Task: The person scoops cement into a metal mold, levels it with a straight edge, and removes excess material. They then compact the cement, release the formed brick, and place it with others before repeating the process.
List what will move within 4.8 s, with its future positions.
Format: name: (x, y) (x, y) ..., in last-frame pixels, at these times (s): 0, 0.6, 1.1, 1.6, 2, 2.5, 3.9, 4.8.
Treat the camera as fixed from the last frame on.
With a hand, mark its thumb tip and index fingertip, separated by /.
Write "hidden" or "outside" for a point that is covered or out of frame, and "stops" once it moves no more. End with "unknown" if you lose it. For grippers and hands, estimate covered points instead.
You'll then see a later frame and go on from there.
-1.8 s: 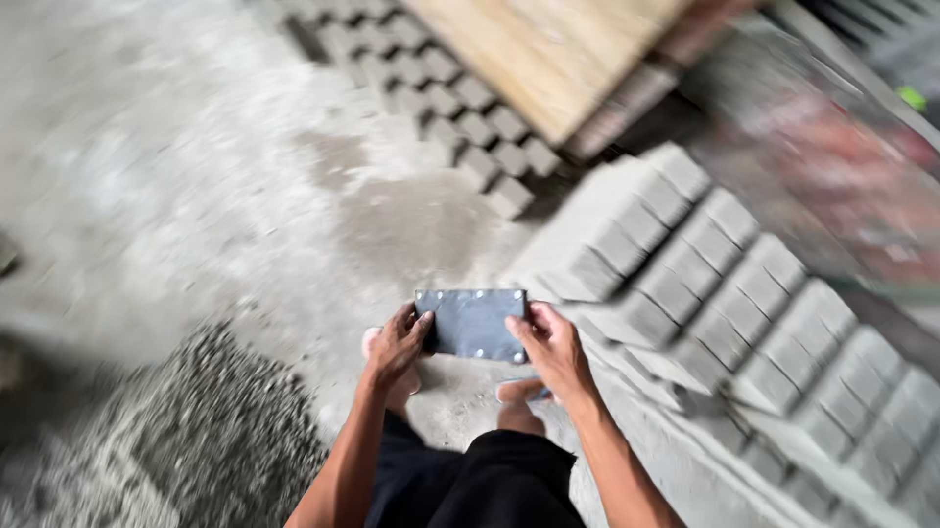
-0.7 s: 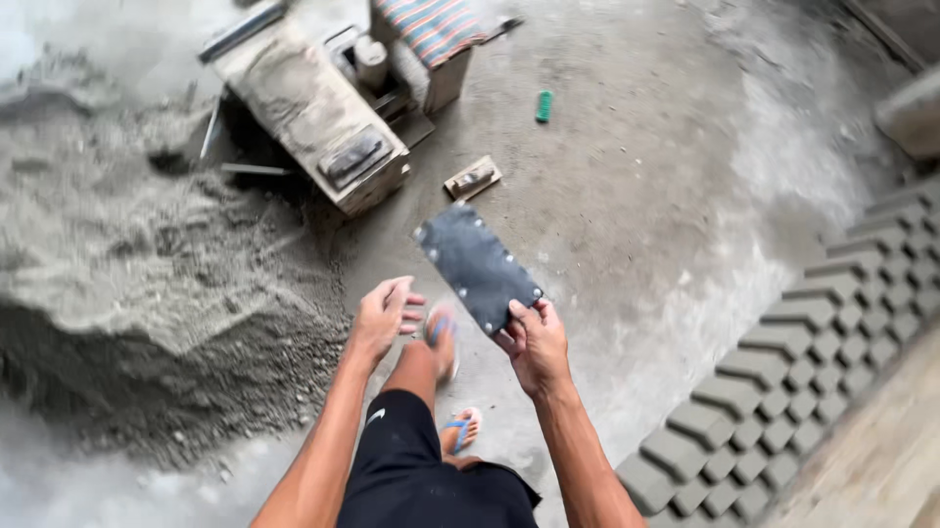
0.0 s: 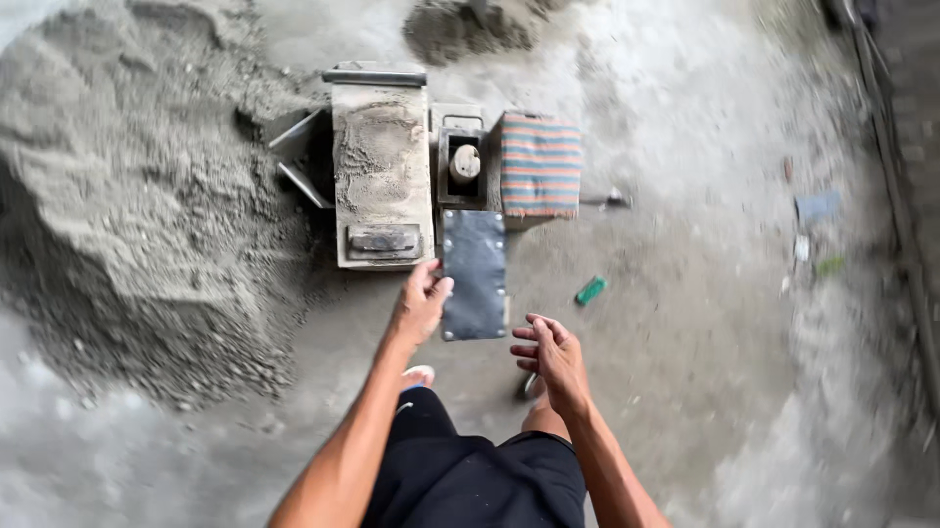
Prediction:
dark riveted base plate: (473, 274) (493, 219) (397, 130) (376, 118) (385, 122) (386, 156) stops
left hand: (451, 288)/(442, 272) (479, 240)/(470, 226) (410, 147)/(412, 162) (386, 87)/(387, 112) (400, 86)/(397, 100) (391, 183)/(385, 200) (451, 174)/(452, 184) (403, 147)/(396, 144)
right hand: (539, 327)/(530, 326) (516, 173)/(501, 163) (447, 99)/(448, 101) (392, 85)/(394, 105) (386, 91)/(399, 102) (407, 122)/(405, 120) (445, 109)/(440, 109) (405, 124)/(405, 129)

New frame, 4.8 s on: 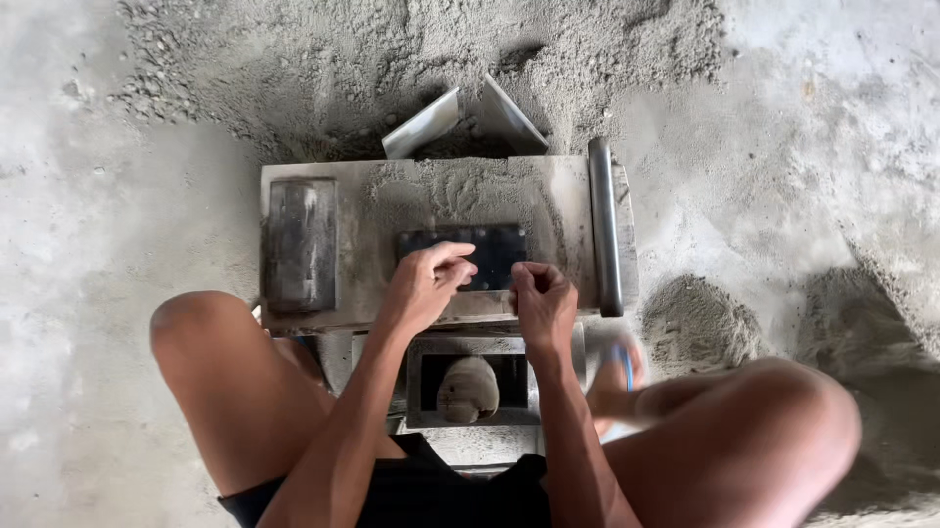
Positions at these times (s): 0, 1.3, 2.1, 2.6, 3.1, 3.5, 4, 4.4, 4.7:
metal brick mold with handles: (473, 381) (480, 393) (475, 254) (479, 238) stops
thick whitish scraper plate: (421, 125) (421, 125) (421, 125) (421, 125) (421, 125) (421, 125) (475, 91) outside outside
thin metal scraper plate: (513, 116) (513, 116) (513, 116) (513, 116) (513, 116) (510, 99) (524, 106) (673, 45) (620, 46)
left hand: (465, 274)/(475, 258) (399, 386)/(390, 396) (344, 225)/(350, 237) (353, 204)/(352, 209) (546, 95)/(549, 33) outside (468, 97)/(464, 98) outside (554, 14)/(559, 20)
right hand: (522, 276)/(516, 278) (567, 372)/(568, 369) (599, 218)/(586, 225) (600, 195)/(594, 198) (560, 84)/(540, 60) (516, 86)/(524, 58) (548, 82)/(546, 87) (694, 25)/(688, 37) (614, 35)/(621, 48)

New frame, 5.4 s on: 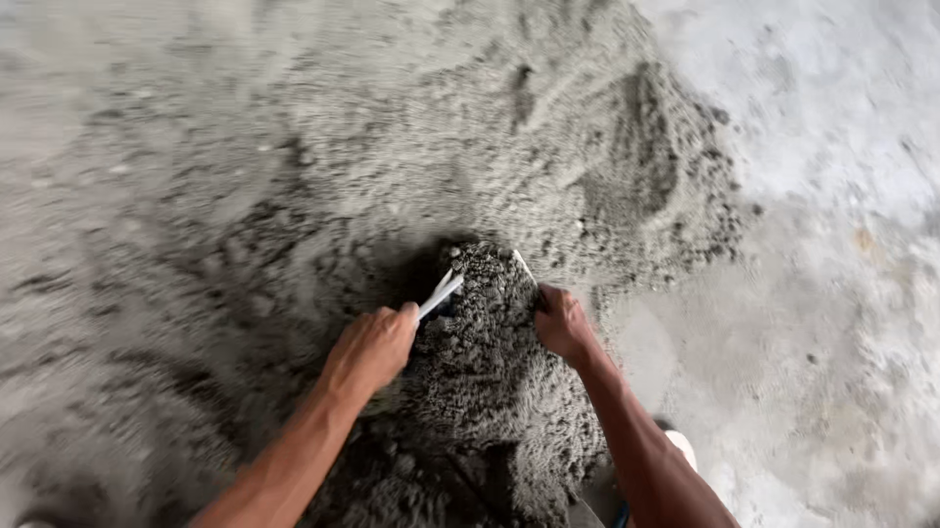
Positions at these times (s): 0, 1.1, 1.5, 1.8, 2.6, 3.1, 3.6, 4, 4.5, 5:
thick whitish scraper plate: (432, 301) (311, 436) outside outside outside outside outside outside outside outside
thin metal scraper plate: (527, 276) (477, 402) (518, 450) outside outside outside outside outside outside outside
left hand: (407, 334)/(410, 335) outside/(257, 527) outside outside outside outside outside outside outside outside
right hand: (535, 323)/(534, 302) (468, 474)/(476, 429) outside outside unknown

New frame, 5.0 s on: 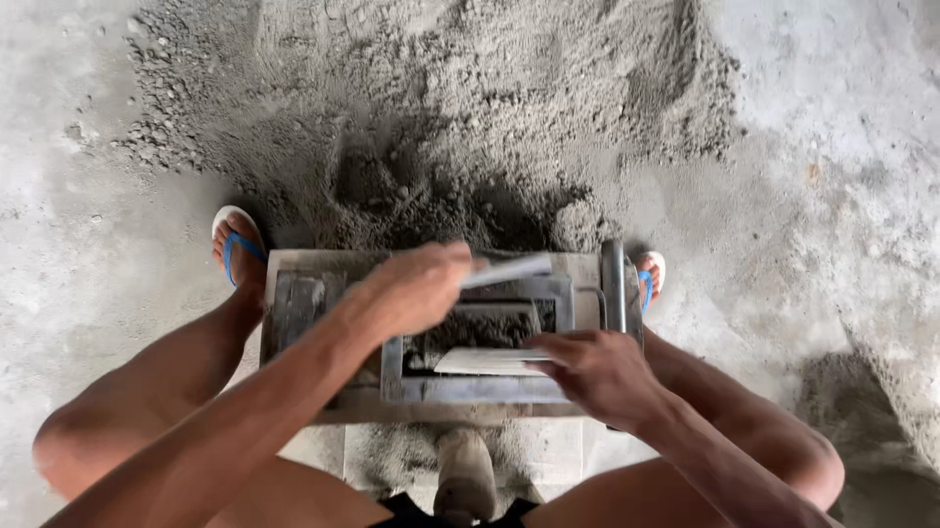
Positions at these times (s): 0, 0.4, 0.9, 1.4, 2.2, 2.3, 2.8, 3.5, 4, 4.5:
thick whitish scraper plate: (492, 273) (393, 140) (383, 150) (368, 165) (451, 302) (439, 289) (397, 261) (474, 165) (447, 209) (447, 209)
thin metal scraper plate: (492, 362) (456, 198) (452, 213) (456, 235) (534, 301) (585, 329) (624, 331) (515, 187) (522, 207) (522, 207)
left hand: (451, 290)/(465, 279) (382, 176)/(379, 161) (374, 170)/(377, 159) (364, 190)/(363, 177) (447, 374)/(431, 337) (423, 346)/(418, 317) (381, 320)/(382, 290) (456, 190)/(458, 175) (373, 254)/(375, 263) (316, 285)/(306, 290)
right hand: (560, 366)/(536, 350) (477, 208)/(466, 202) (467, 206)/(460, 208) (465, 232)/(465, 236) (562, 387)/(554, 350) (602, 402)/(584, 359) (644, 397)/(640, 390) (531, 210)/(539, 191) (623, 307)/(627, 282) (624, 307)/(614, 306)

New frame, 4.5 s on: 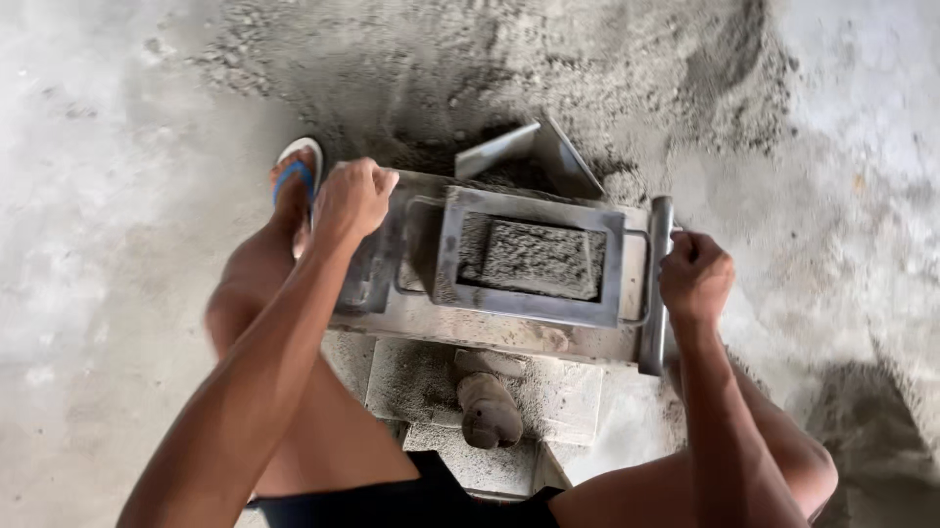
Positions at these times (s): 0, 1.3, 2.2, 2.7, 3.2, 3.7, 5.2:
wooden tamper block with handle: hidden (180, 197) (607, 247) (609, 258) (560, 250) (545, 259) (577, 241)
steel pipe: (656, 285) (656, 285) (659, 292) (731, 229) (721, 244) (612, 297) (651, 319)
left hand: (391, 184)/(378, 191) (244, 199)/(220, 153) (625, 296)/(612, 246) (599, 300)/(583, 233) (497, 300)/(508, 222) (496, 298)/(501, 224) (574, 297)/(559, 237)
right hand: (680, 245)/(668, 246) (380, 166)/(364, 162) (650, 277)/(672, 281) (724, 231)/(722, 230) (693, 261)/(658, 265) (621, 287)/(594, 301) (673, 316)/(632, 330)

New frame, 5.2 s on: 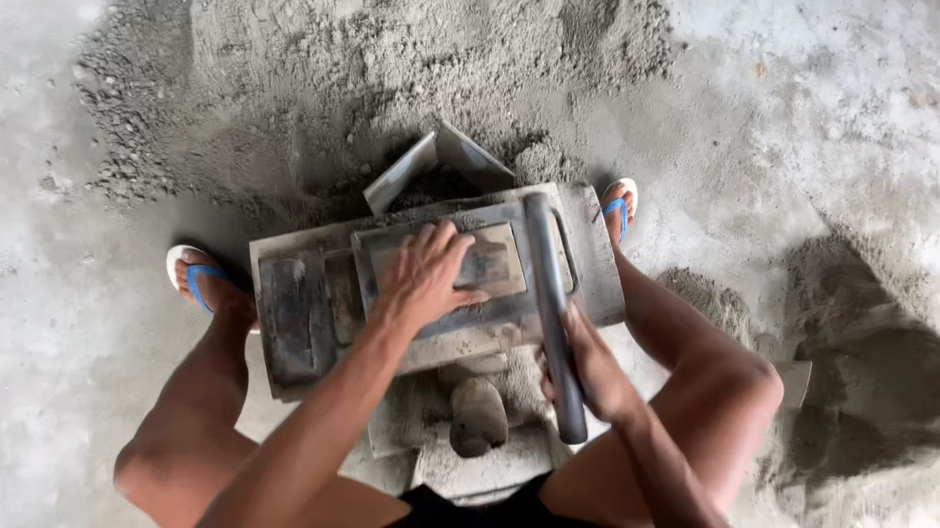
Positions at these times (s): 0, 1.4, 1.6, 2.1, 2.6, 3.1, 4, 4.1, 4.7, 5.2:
wooden tamper block with handle: (467, 265) (452, 282) (291, 279) outside outside hidden hidden hidden hidden hidden
steel pipe: (554, 317) (557, 289) stops
flat rectangular metal scoop sheet: (793, 384) (793, 384) (793, 384) hidden hidden hidden (788, 443) (756, 453) (681, 419) (820, 405)
left hand: (491, 312)/(461, 260) (472, 308)/(456, 268) (351, 308)/(311, 258) outside (173, 333)/(161, 306) (408, 328)/(410, 287) (881, 368)/(818, 353) (881, 381)/(823, 367) (884, 378)/(829, 365) (871, 341)/(838, 322)
right hand: (565, 312)/(544, 331) (507, 292)/(479, 263) (345, 279)/(313, 240) outside (271, 398)/(248, 376) (440, 336)/(452, 275) (762, 415)/(767, 418) (757, 451)/(754, 455) (672, 397)/(665, 397) (809, 417)/(810, 430)

